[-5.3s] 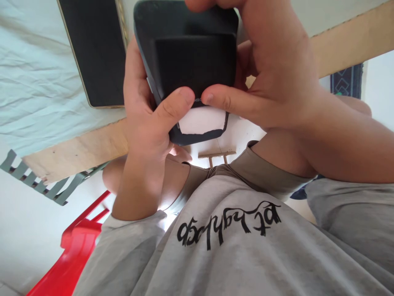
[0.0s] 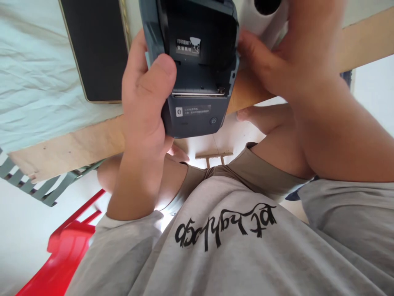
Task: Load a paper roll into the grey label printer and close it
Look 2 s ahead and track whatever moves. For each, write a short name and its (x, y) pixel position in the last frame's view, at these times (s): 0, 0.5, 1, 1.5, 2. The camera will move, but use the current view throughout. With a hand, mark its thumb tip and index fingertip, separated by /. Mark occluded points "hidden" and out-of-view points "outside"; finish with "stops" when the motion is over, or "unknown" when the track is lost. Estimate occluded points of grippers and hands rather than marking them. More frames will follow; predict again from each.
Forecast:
grey label printer: (194, 74) (193, 89) (193, 72) (189, 57) (195, 67)
white paper roll: (263, 18) (234, 30) (195, 45) (191, 78) (202, 79)
left hand: (164, 58)/(176, 33) (169, 50)/(178, 24) (164, 55)/(173, 24) (167, 80)/(172, 24) (192, 121)/outside

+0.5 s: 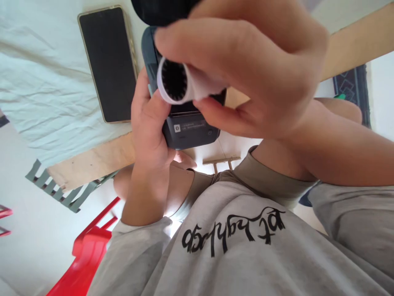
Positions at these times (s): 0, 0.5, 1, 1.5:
grey label printer: (188, 111) (186, 97) (180, 89) (189, 91)
white paper roll: (223, 54) (189, 73) (187, 99) (196, 100)
left hand: (165, 86)/(172, 64) (162, 89)/(167, 65) (163, 111)/(166, 66) (190, 135)/(150, 43)

